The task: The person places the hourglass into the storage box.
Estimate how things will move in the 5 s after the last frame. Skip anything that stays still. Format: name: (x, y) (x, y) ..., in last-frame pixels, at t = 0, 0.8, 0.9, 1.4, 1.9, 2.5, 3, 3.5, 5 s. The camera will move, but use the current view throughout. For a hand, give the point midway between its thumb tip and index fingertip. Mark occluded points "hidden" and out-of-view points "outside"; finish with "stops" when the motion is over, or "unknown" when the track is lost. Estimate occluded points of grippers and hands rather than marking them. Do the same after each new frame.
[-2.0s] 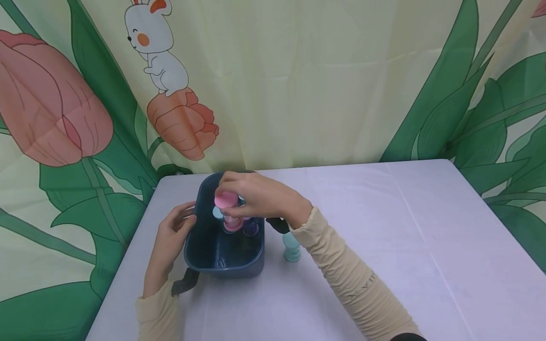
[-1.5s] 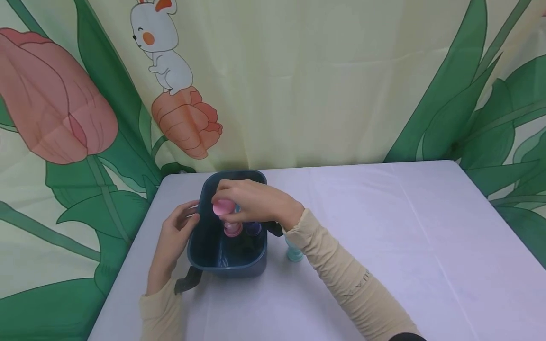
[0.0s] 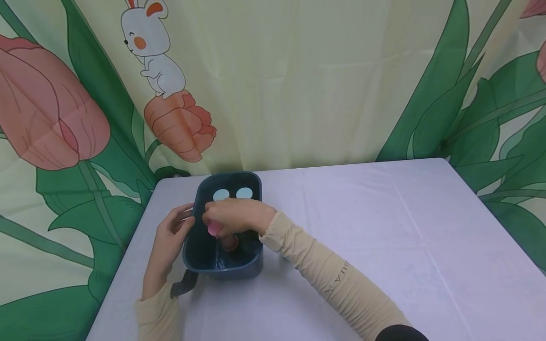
right hand: (215, 235) (213, 240) (212, 240) (210, 239) (214, 234) (226, 227) (241, 223) (259, 221) (284, 235)

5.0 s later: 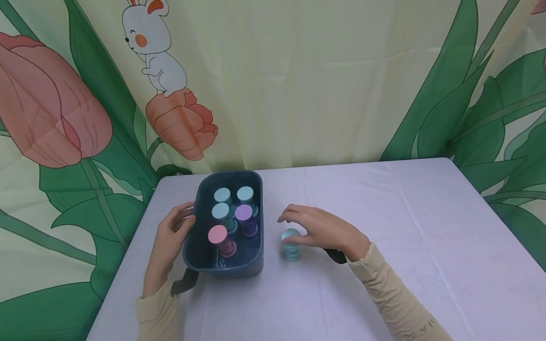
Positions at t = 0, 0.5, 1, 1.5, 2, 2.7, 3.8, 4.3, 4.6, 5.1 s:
light teal hourglass: (291, 245) (291, 245) (291, 245) (291, 237) (285, 222) (275, 211) (252, 210) (247, 212) (244, 213) (235, 218)
right hand: (285, 235) (288, 243) (289, 245) (289, 236) (284, 220) (275, 207) (251, 205) (244, 208) (241, 209) (231, 215)

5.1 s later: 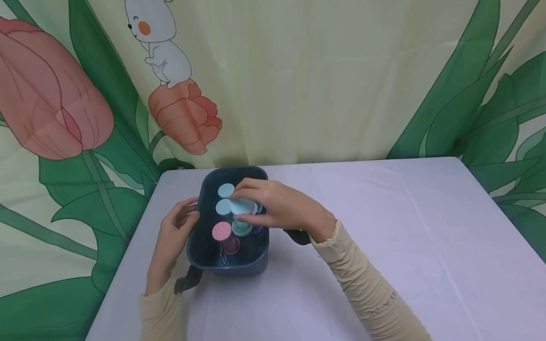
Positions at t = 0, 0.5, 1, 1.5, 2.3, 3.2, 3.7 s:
light teal hourglass: (242, 216) (244, 226) (246, 228) (249, 232) (249, 239) stops
right hand: (238, 213) (239, 224) (241, 226) (244, 230) (243, 238) (243, 240) (250, 229)

